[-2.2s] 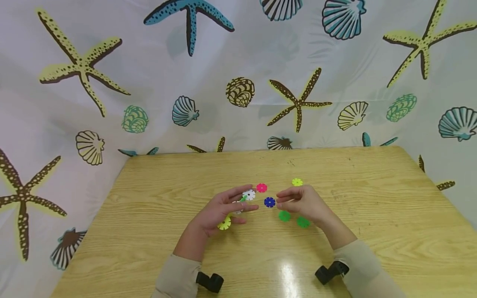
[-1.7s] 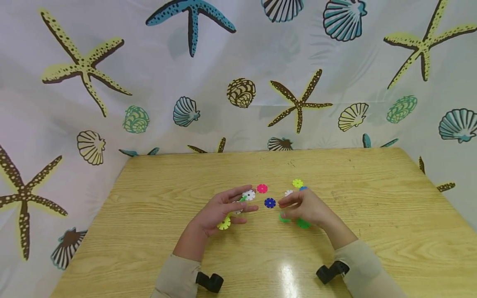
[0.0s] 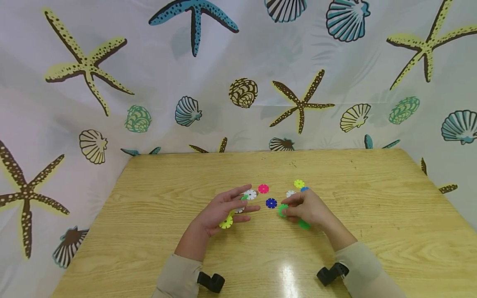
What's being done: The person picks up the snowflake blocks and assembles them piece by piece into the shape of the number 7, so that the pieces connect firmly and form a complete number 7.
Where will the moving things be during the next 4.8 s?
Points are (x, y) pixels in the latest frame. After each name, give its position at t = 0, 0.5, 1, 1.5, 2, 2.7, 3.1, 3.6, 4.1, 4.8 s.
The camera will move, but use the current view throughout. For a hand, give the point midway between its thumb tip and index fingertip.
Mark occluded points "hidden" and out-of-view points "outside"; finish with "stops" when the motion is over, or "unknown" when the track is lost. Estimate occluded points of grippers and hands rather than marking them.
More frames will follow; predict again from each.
chain of yellow, white and green snowflake blocks: (240, 209) (240, 211) (243, 212) (246, 214) (250, 215) (250, 215) (247, 213) stops
green snowflake block: (282, 210) (278, 203) (272, 205) (268, 205) (267, 202) (266, 200) (263, 200) stops
left hand: (237, 188) (237, 189) (240, 191) (244, 192) (247, 192) (249, 194) (245, 192) stops
right hand: (265, 203) (263, 196) (257, 197) stops

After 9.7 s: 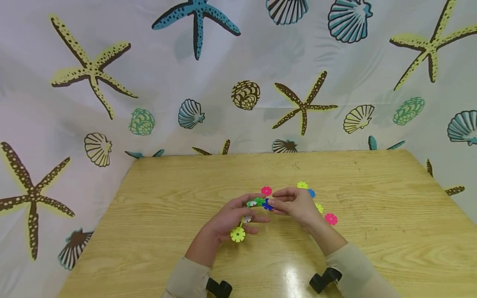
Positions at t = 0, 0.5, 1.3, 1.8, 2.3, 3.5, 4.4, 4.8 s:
right hand: (256, 193) (255, 192) (255, 184) (251, 185) (250, 184) (253, 185) stops

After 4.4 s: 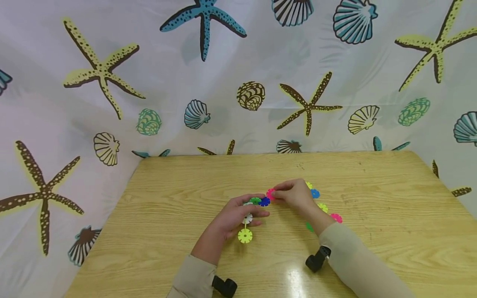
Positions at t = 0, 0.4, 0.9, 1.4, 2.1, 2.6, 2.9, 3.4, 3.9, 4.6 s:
pink snowflake block: (271, 195) (272, 196) (275, 199) (274, 200) (271, 203) (270, 202) (270, 200) (271, 202) stops
right hand: (257, 187) (259, 188) (262, 191) (261, 193) (258, 196) (256, 197) (257, 196) (265, 193) (274, 192) (290, 211)

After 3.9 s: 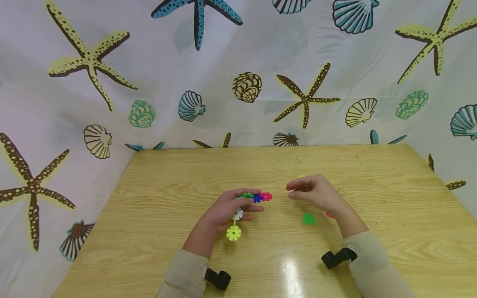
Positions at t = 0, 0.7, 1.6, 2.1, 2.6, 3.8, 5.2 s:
green snowflake block: (309, 219) (309, 219) (309, 219) (308, 215) (306, 212) (286, 199) (276, 195)
right hand: (270, 187) (285, 205) (289, 212) (289, 208) (288, 203) (269, 190) (261, 187)

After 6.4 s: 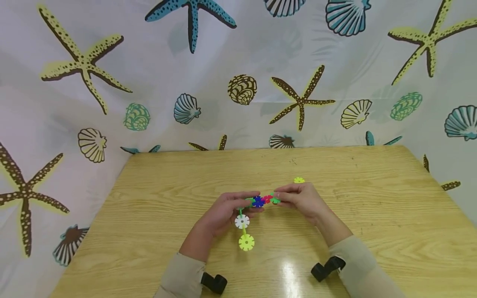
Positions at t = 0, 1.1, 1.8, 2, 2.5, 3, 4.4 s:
chain of yellow, white and green snowflake blocks: (241, 221) (240, 239) (241, 235) stops
green snowflake block: (250, 200) (239, 217) (239, 213) stops
dark blue snowflake block: (258, 202) (250, 213) stops
pink snowflake block: (267, 199) (257, 206) (256, 201) stops
green snowflake block: (274, 199) (266, 205) (264, 199) stops
right hand: (260, 189) (252, 194) (271, 180) (271, 181) (271, 182) (270, 182) (272, 188)

